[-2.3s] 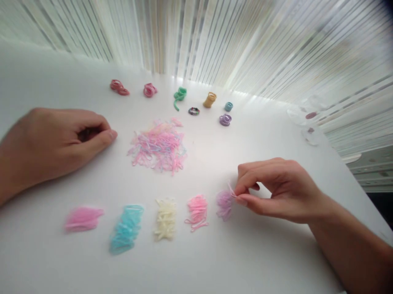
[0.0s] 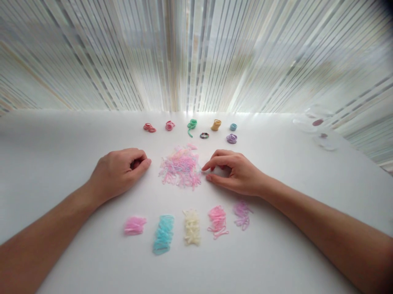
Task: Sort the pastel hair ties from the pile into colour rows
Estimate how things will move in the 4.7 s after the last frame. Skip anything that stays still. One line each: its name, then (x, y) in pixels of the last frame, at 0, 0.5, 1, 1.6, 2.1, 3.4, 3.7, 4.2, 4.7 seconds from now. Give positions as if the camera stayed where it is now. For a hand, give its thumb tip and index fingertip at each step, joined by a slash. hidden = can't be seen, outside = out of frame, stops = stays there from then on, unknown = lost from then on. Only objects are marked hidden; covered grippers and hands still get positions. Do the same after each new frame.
pink hair tie: hidden hidden hidden hidden (204, 178) (201, 195) (200, 194) (203, 193) (201, 201)
right hand: (208, 175)/(202, 174) (209, 176)/(206, 176) (208, 175)/(203, 175) (207, 175)/(206, 178) (208, 173)/(209, 178) (209, 196)/(207, 196) (206, 193)/(207, 199) (206, 190)/(211, 198) (203, 198)/(210, 205)

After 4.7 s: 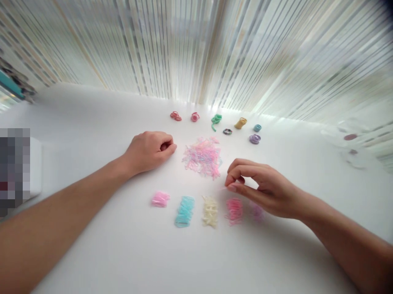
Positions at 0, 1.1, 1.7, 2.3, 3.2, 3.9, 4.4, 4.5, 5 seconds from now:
pink hair tie: (223, 188) (163, 198) (161, 199) hidden hidden hidden hidden hidden hidden
right hand: (227, 185)/(231, 193) (170, 195)/(170, 203) (166, 198)/(165, 202) (227, 164)/(224, 160) (226, 163)/(220, 159) (226, 165)/(222, 164) (228, 163)/(226, 167) (231, 162)/(227, 165) (232, 163)/(229, 164)

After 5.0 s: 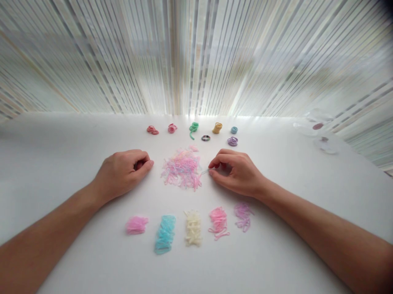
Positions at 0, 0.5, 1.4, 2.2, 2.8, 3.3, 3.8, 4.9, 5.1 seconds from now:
light blue hair tie: (204, 171) (205, 173) (213, 165) (173, 219) (169, 224) hidden hidden hidden hidden
right hand: (214, 171)/(211, 172) (213, 172)/(211, 174) (215, 163)/(218, 166) (183, 214)/(181, 225) (178, 223)/(176, 231) (183, 219)/(179, 226) (217, 154)/(217, 157) (203, 169)/(202, 168) (203, 168)/(201, 169)

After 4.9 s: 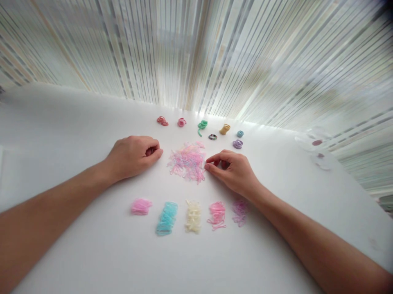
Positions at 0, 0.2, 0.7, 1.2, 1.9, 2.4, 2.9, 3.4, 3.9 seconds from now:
light blue hair tie: (203, 165) (202, 164) (207, 163) (207, 164) (208, 165) (209, 165) (210, 163) (210, 164) (199, 184)
right hand: (207, 165)/(205, 164) (206, 164)/(204, 165) (213, 164)/(211, 167) (213, 167)/(211, 167) (215, 168)/(213, 168) (215, 166)/(213, 169) (215, 165)/(215, 168) (216, 165)/(215, 167) (207, 184)/(206, 191)

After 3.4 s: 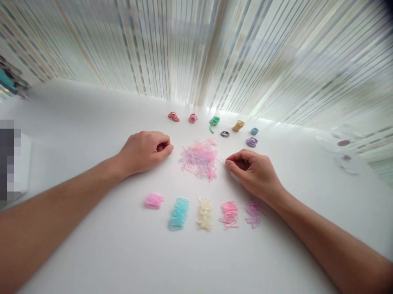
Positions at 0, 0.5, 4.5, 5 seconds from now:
light blue hair tie: (221, 161) (212, 181) hidden hidden
right hand: (228, 162)/(226, 165) (221, 181)/(219, 188) outside/(41, 185) unknown

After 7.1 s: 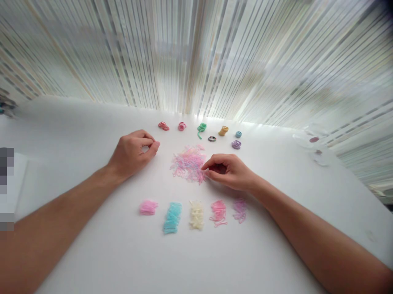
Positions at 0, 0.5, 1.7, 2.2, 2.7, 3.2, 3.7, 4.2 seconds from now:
coral pink hair tie: hidden (203, 176) (212, 177) (222, 198) (222, 207) (220, 207) hidden hidden
right hand: (205, 174)/(203, 173) (206, 175)/(205, 176) (215, 175)/(218, 179) (228, 195)/(229, 203) (230, 206)/(229, 213) (231, 208)/(231, 213) (233, 181)/(230, 184) (210, 173)/(207, 172)

